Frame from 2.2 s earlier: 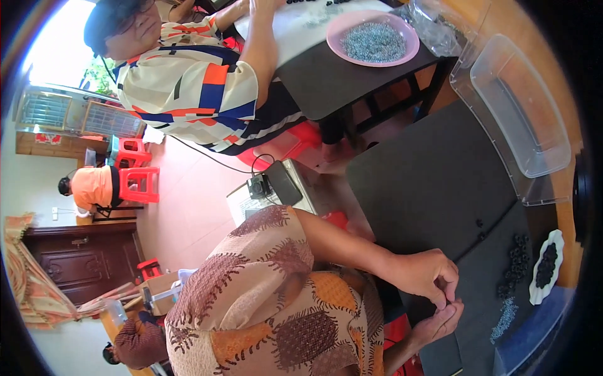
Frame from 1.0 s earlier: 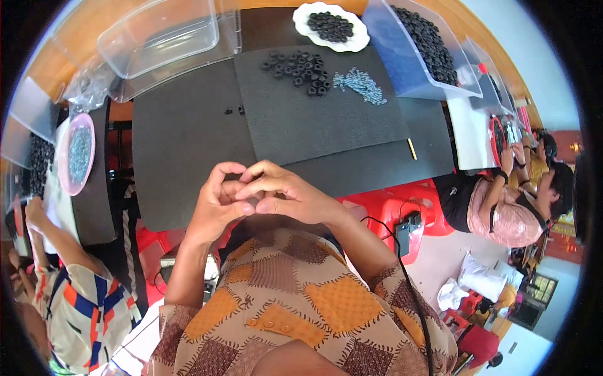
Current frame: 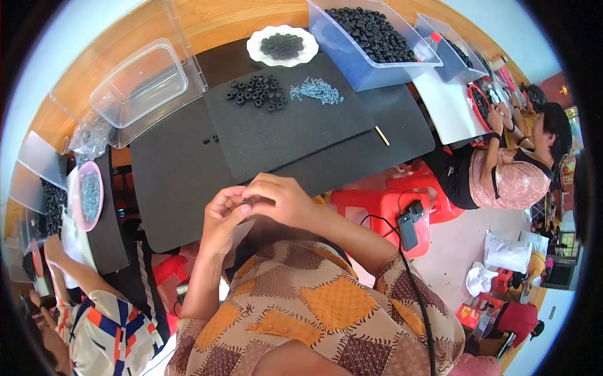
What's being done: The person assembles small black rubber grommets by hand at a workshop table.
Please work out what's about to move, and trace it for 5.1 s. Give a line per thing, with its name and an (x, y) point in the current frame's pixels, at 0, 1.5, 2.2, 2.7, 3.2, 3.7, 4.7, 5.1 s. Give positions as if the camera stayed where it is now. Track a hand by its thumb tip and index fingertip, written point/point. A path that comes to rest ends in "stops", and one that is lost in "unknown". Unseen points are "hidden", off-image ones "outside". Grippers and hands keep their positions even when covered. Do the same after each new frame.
black rubber grommet: hidden hidden (290, 99) (239, 132) (226, 130) (234, 144) (218, 132) (219, 128)
small black plug: (216, 138) (216, 138) (216, 138) (216, 138) (216, 138) (216, 138) (216, 138) (257, 122)
tiny bluish metal insert: hidden hidden hidden hidden (342, 95) (255, 142) (219, 131) (220, 127)
left hand: (247, 206)/(244, 188) (235, 127)/(233, 118) (231, 118)/(237, 123) (229, 133)/(236, 129) (221, 135)/(223, 124) (232, 150)/(232, 137) (214, 139)/(215, 129) (213, 136)/(214, 123)
right hand: (251, 208)/(249, 195) (273, 109)/(273, 101) (280, 102)/(286, 95) (247, 136)/(245, 123) (344, 99)/(344, 89) (262, 143)/(260, 138) (276, 119)/(271, 106) (265, 122)/(259, 109)

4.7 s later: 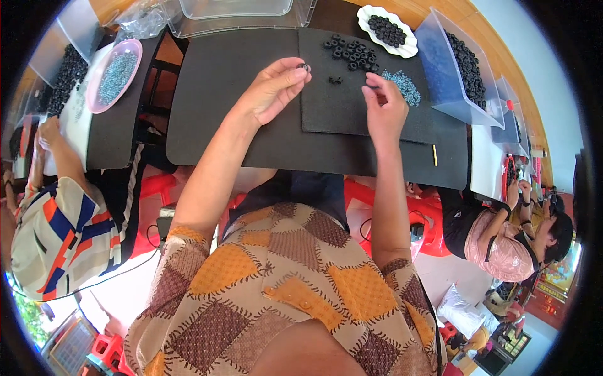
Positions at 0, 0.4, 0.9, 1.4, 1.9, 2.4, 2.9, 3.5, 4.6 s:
black rubber grommet: (305, 69) (307, 66) (316, 80) (320, 84) (318, 97) (315, 120) (318, 139) (323, 140) (324, 137)
small black plug: (339, 80) (343, 81) (334, 85) (327, 88) (324, 98) hidden hidden hidden hidden
left hand: (299, 72)/(303, 64) (297, 70)/(302, 59) (309, 83)/(315, 71) (315, 89)/(319, 77) (316, 101)/(319, 89) (314, 125)/(315, 97) (316, 144)/(322, 109) (321, 148)/(327, 112) (333, 159)/(334, 130)
right hand: (364, 89)/(367, 75) (345, 86)/(346, 71) (335, 90)/(335, 80) (329, 92)/(333, 86) (326, 103)/(330, 99) (321, 131)/(325, 123) (320, 150)/(313, 132) (321, 155)/(315, 133) (324, 149)/(321, 135)

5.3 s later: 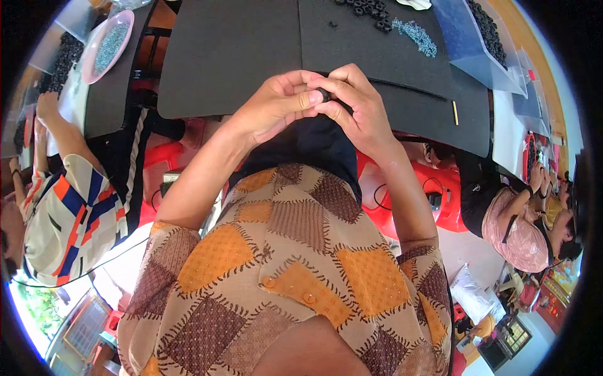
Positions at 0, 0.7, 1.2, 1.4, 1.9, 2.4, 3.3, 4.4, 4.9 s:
black rubber grommet: (322, 95) (320, 95) (324, 87) (348, 78) hidden hidden hidden hidden hidden
black rubber grommet: hidden hidden hidden hidden hidden hidden (339, 51) (300, 30) (338, 48)
small black plug: (333, 24) (333, 24) (333, 24) (333, 24) (333, 24) hidden hidden hidden (389, 59)
left hand: (317, 93)/(325, 85) (325, 122)/(327, 76) (324, 90)/(332, 70) (325, 82)/(333, 68) (335, 28)/(337, 13) (327, 53)/(326, 47) (318, 47)/(325, 43) (299, 33)/(301, 26) (332, 53)/(339, 43)
right hand: (318, 109)/(315, 83) (318, 105)/(315, 90) (329, 97)/(320, 78) (359, 83)/(354, 62) (504, 42)/(516, 36) (415, 56)/(417, 53) (355, 54)/(359, 43) (340, 53)/(348, 46) (387, 64)/(392, 58)

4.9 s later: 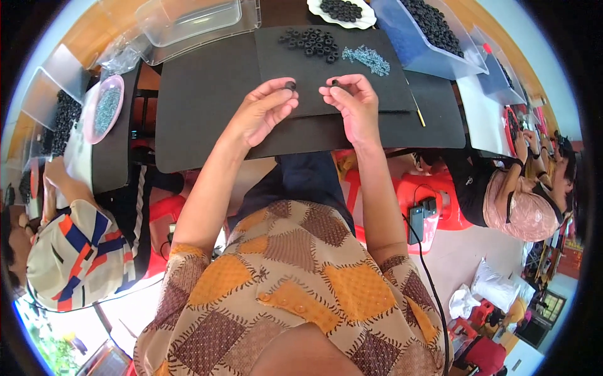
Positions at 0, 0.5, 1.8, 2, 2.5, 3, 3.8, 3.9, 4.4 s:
black rubber grommet: (290, 86) (294, 86) (291, 107) (292, 107) (277, 98) (267, 100) (276, 109) (276, 112) (253, 106)
small black plug: (335, 84) (318, 88) (297, 109) (297, 109) (304, 93) (310, 81) stops
tiny bluish metal insert: hidden hidden hidden hidden hidden (347, 58) (278, 109) (278, 113) (253, 105)
left hand: (285, 93)/(291, 82) (288, 92)/(293, 79) (292, 117)/(292, 101) (294, 117)/(293, 101) (272, 103)/(276, 93) (261, 105)/(265, 95) (272, 117)/(273, 101) (275, 121)/(275, 106) (245, 111)/(254, 100)
right hand: (334, 89)/(338, 82) (319, 94)/(321, 84) (304, 113)/(302, 104) (305, 110)/(302, 103) (318, 84)/(318, 78) (349, 61)/(353, 60) (284, 110)/(283, 103) (284, 114)/(284, 107) (322, 89)/(323, 75)

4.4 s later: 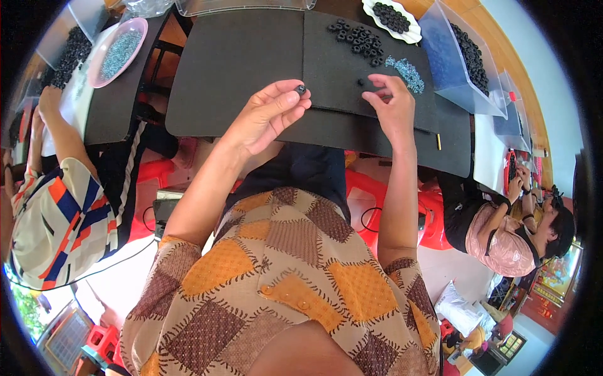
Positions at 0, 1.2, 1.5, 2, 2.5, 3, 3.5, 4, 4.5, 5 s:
black rubber grommet: (301, 90) (324, 113) (324, 115) (324, 125) (326, 143) (332, 150) (336, 153) (351, 144) (352, 150) (354, 156)
small black plug: (361, 82) (333, 113) (331, 116) hidden hidden hidden hidden hidden hidden hidden
left hand: (291, 94)/(301, 85) (321, 121)/(325, 105) (319, 123)/(325, 107) (317, 130)/(324, 116) (324, 145)/(326, 115) (337, 158)/(338, 123) (340, 165)/(344, 132) (354, 149)/(356, 129) (356, 153)/(353, 131) (357, 157)/(355, 139)
right hand: (367, 92)/(372, 80) (334, 121)/(338, 111) (332, 121)/(336, 114) (331, 135)/(335, 126) (325, 156)/(320, 136) (330, 160)/(330, 141) (334, 164)/(338, 145) (348, 155)/(349, 133) (345, 155)/(350, 139) (349, 165)/(354, 149)

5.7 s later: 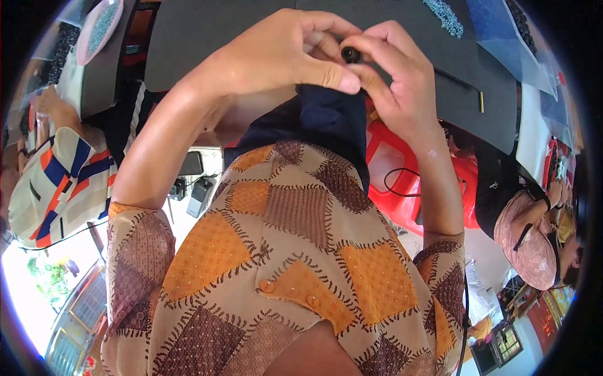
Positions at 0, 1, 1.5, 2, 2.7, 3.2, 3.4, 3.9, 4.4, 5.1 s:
black rubber grommet: (351, 55) (348, 32) (336, 50) (337, 54) (333, 53) (323, 45) (305, 50) (260, 51) (255, 40) (262, 40)
left hand: (351, 85)/(359, 42) (345, 31)/(358, 15) (333, 48)/(344, 39) (332, 52)/(343, 35) (344, 100)/(351, 34) (320, 59)/(330, 32) (302, 50)/(314, 33) (259, 52)/(259, 36) (256, 45)/(255, 29) (262, 45)/(260, 33)
right hand: (350, 68)/(349, 48) (344, 44)/(343, 17) (330, 68)/(332, 34) (324, 70)/(326, 40) (327, 65)/(332, 44) (309, 62)/(314, 38) (294, 61)/(294, 36) (261, 61)/(253, 45) (261, 43)/(254, 33) outside

